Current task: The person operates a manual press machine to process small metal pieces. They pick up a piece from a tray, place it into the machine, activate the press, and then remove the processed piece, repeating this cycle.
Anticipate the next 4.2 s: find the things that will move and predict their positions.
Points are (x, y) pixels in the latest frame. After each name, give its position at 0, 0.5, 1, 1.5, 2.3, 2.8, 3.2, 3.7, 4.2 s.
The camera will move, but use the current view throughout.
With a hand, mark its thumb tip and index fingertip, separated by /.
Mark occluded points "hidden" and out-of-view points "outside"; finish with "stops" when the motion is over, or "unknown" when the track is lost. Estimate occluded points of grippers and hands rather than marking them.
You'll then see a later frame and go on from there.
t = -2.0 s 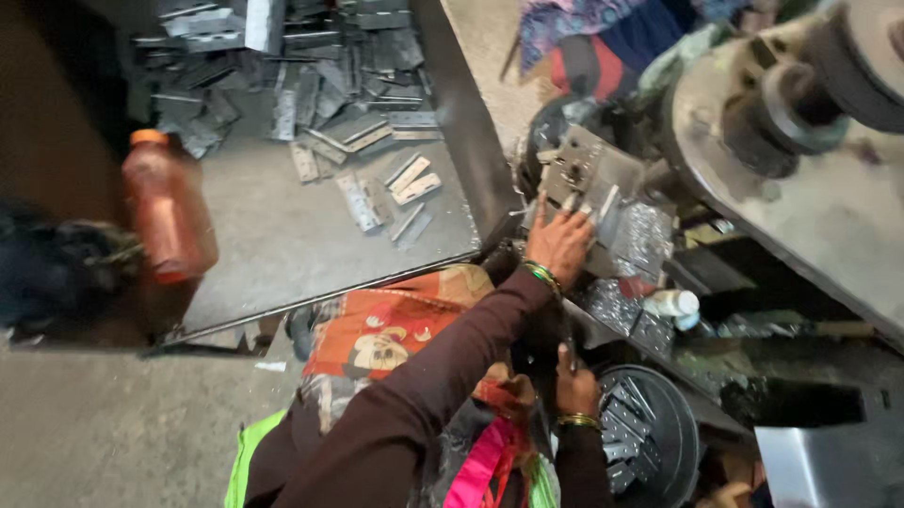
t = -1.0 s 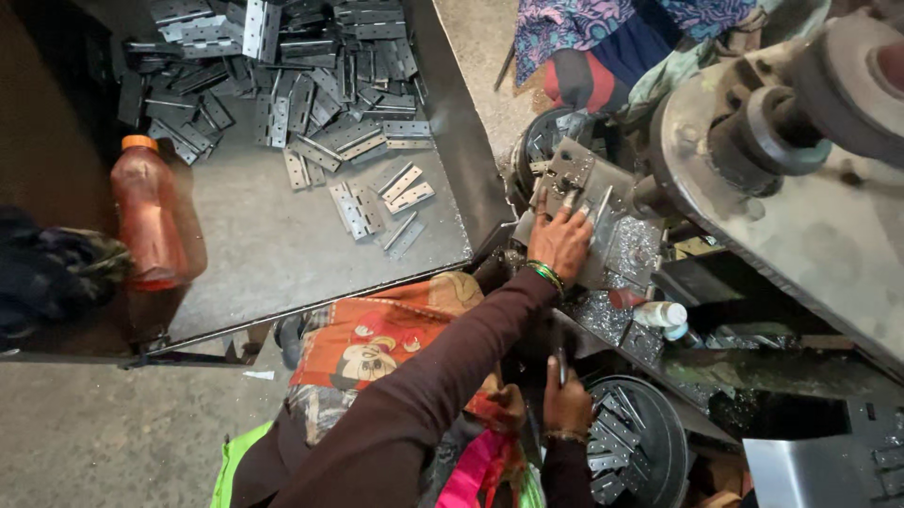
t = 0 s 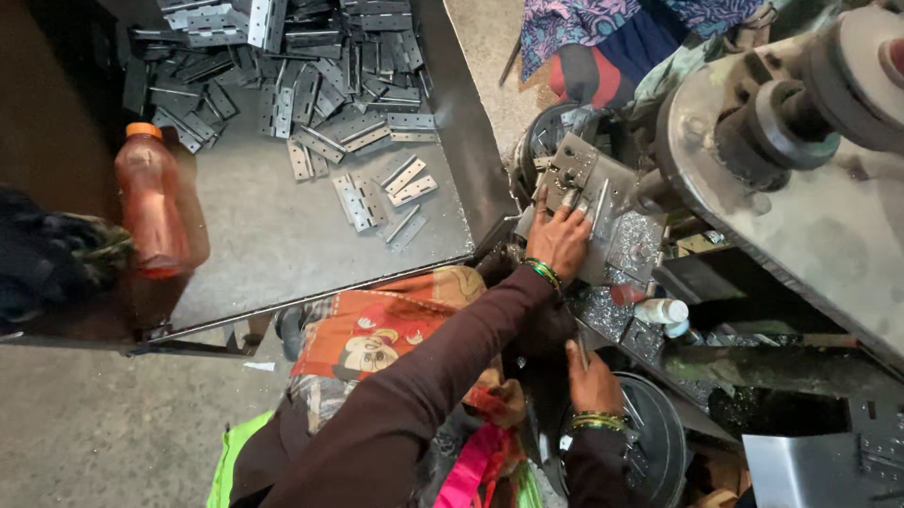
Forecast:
steel butt hinge: (596, 203) (604, 193) (605, 184) (585, 264) (584, 232) (586, 229) (589, 226) (596, 216) (599, 200)
metal press lever handle: (582, 350) (585, 350) (561, 360) (583, 348) (587, 343) (568, 354) (557, 359) (560, 357) (575, 351)
left hand: (581, 235)/(585, 221) (587, 224)/(589, 218) (589, 210)/(601, 192) (564, 283)/(585, 265) (583, 275)/(580, 232) (579, 270)/(580, 234) (577, 261)/(585, 225) (583, 245)/(586, 222) (582, 226)/(592, 206)
right hand: (572, 350)/(579, 360) (574, 348)/(579, 360) (553, 357)/(554, 376) (575, 345)/(585, 352) (576, 341)/(586, 344) (557, 351)/(561, 363) (549, 357)/(551, 371) (559, 356)/(556, 370) (566, 352)/(571, 368)

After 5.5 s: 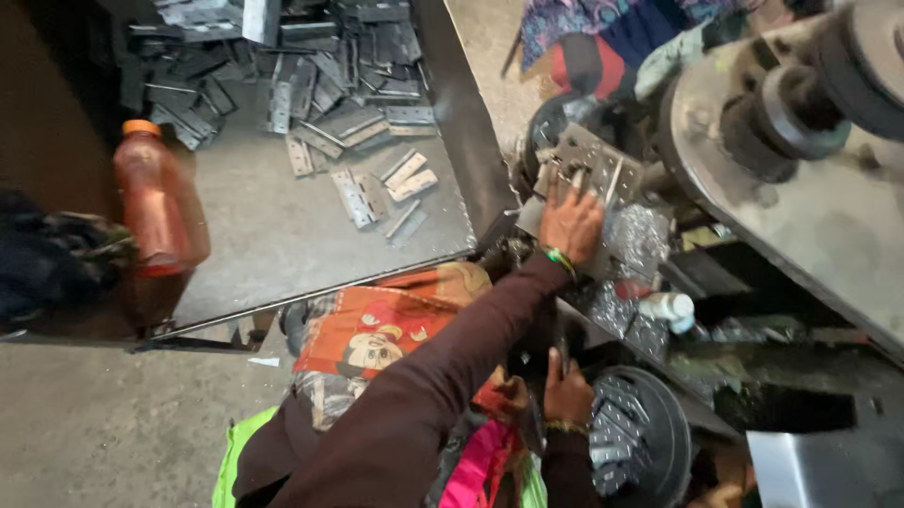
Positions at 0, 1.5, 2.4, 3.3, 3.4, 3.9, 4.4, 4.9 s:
steel butt hinge: (360, 198) (350, 188) (374, 250) (587, 225) (589, 224) (595, 211) (602, 196) (607, 183)
metal press lever handle: (564, 357) (593, 348) (582, 342) (591, 340) (576, 344) (585, 342) stops
left hand: (596, 221)/(596, 213) (389, 220)/(374, 181) (375, 259)/(385, 244) (579, 257)/(580, 242) (584, 249)/(585, 233) (586, 238)/(591, 224) (591, 221)/(597, 201) (591, 214)/(600, 196)
right hand: (551, 355)/(561, 370) (571, 334)/(575, 343) (570, 343)/(585, 354) (583, 337)/(591, 348) (569, 346)/(568, 363) (577, 351)/(578, 362) (577, 346)/(577, 368) (579, 345)/(583, 363)

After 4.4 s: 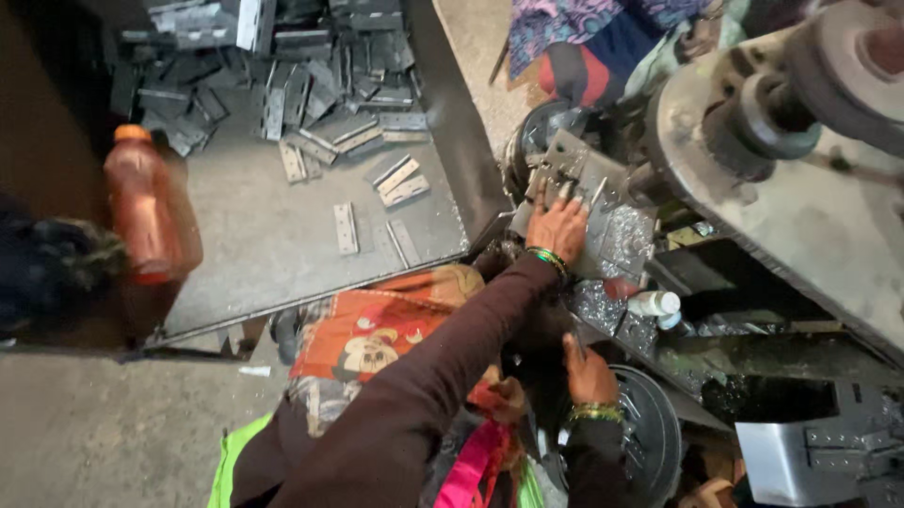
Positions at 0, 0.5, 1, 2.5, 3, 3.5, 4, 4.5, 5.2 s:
steel butt hinge: (592, 198) (596, 186) (597, 183) (583, 222) (582, 229) (585, 214) (589, 205) (593, 196) (595, 185)
metal press lever handle: (578, 343) (581, 345) (559, 354) (567, 346) (576, 347) (581, 343) (577, 346) (566, 348) (576, 346)
left hand: (581, 223)/(586, 203) (581, 216)/(589, 198) (588, 205)/(593, 191) (585, 247)/(578, 227) (579, 263)/(578, 232) (578, 246)/(576, 229) (570, 228)/(581, 211) (574, 223)/(579, 217) (578, 221)/(583, 211)
right hand: (570, 345)/(570, 367) (572, 344)/(576, 362) (554, 352)/(551, 369) (554, 348)/(565, 351) (568, 346)/(576, 367) (575, 347)/(581, 357) (568, 343)/(570, 346) (557, 344)/(557, 367) (565, 347)/(572, 363)

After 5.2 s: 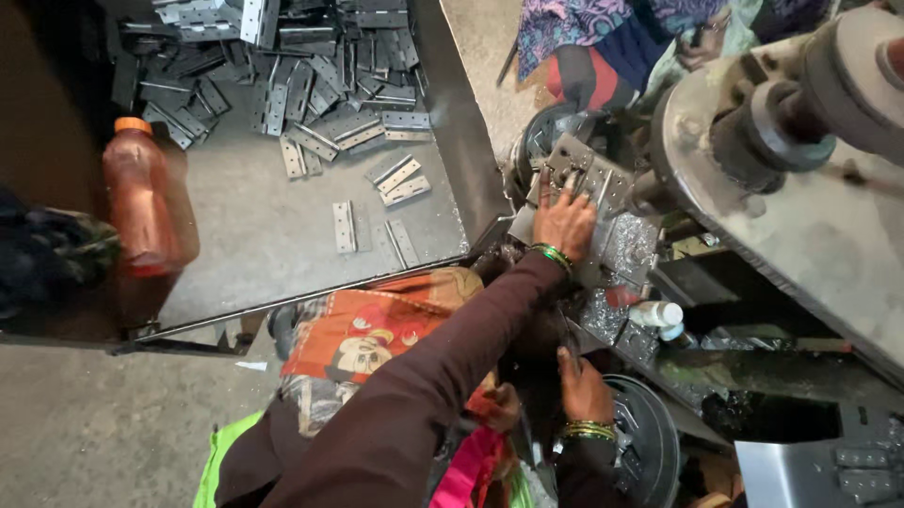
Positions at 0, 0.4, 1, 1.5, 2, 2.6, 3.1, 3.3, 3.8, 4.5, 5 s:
steel butt hinge: (349, 227) (349, 227) (349, 227) (342, 216) (338, 236) (544, 241) (572, 257) (582, 242) (584, 231) (585, 224) (592, 216)
metal press lever handle: (573, 354) (551, 362) (584, 351) (584, 349) (582, 344) (573, 354) (572, 352) (583, 349) (565, 357) (577, 352) (565, 354)
left hand: (580, 227)/(585, 217) (577, 238)/(578, 226) (559, 263)/(575, 238) (365, 232)/(355, 203) (355, 239)/(342, 216) (510, 242)/(503, 236) (550, 288)/(551, 254) (576, 270)/(577, 243) (572, 272)/(573, 245) (569, 260)/(575, 235) (572, 240)/(578, 227)
right hand: (562, 355)/(569, 372) (544, 357)/(550, 368) (570, 346)/(583, 357) (563, 341)/(575, 339) (560, 335)/(585, 338) (560, 354)/(577, 361) (559, 352)/(572, 358) (571, 346)/(583, 353) (559, 354)/(560, 370) (569, 351)/(568, 377) (560, 350)/(557, 372)

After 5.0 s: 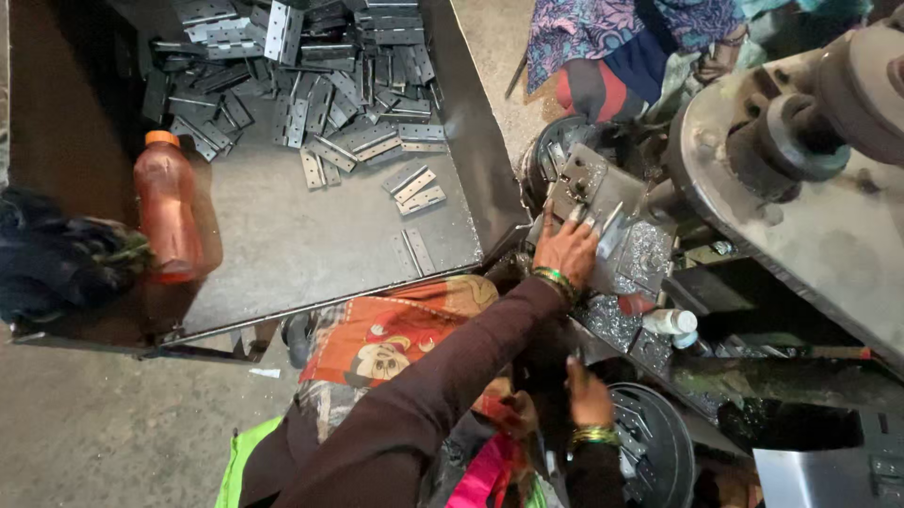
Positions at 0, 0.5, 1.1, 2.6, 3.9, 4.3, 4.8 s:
steel butt hinge: (606, 224) (610, 213) (615, 197) (609, 218) (599, 234) stops
left hand: (586, 248)/(592, 236) (589, 236)/(600, 221) (600, 222)/(609, 207) (614, 253)/(604, 214) (586, 277)/(592, 244) (586, 278)/(588, 244) (581, 261)/(589, 236)

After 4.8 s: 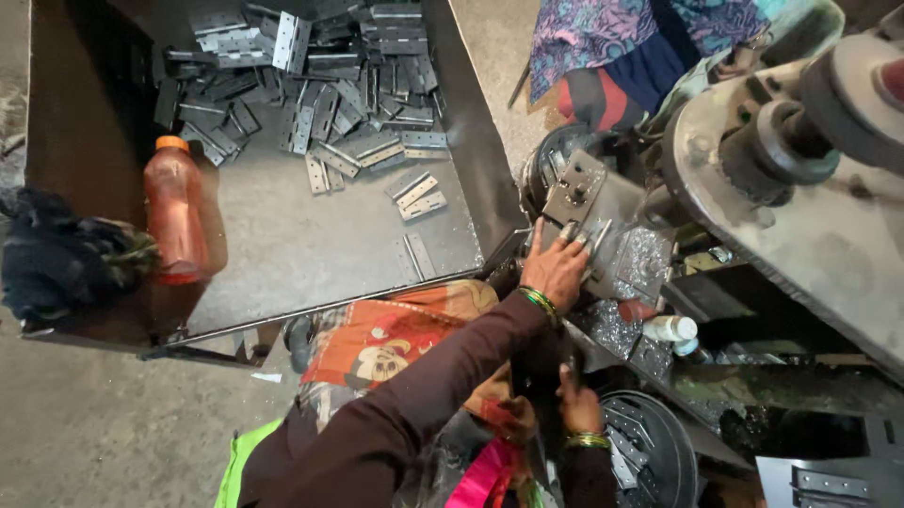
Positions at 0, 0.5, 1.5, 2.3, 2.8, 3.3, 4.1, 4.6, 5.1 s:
steel butt hinge: (596, 241) (602, 230) (606, 215) (608, 218) (608, 223) (615, 201) hidden hidden hidden
steel butt hinge: (414, 257) (414, 257) (414, 257) (414, 257) (414, 257) (414, 257) (414, 257) (413, 249) (467, 256)
left hand: (581, 267)/(588, 241) (594, 258)/(597, 241) (590, 237)/(601, 213) (594, 239)/(604, 224) (601, 248)/(601, 234) (600, 248)/(609, 219) (478, 292)/(498, 274) (422, 251)/(408, 229) (433, 259)/(434, 246)
right hand: (565, 364)/(563, 384) (568, 365)/(563, 383) (562, 371)/(569, 393) (554, 369)/(559, 383) (565, 363)/(578, 373) (546, 368)/(558, 384) (569, 370)/(588, 382) (569, 371)/(585, 384) (563, 371)/(578, 382)

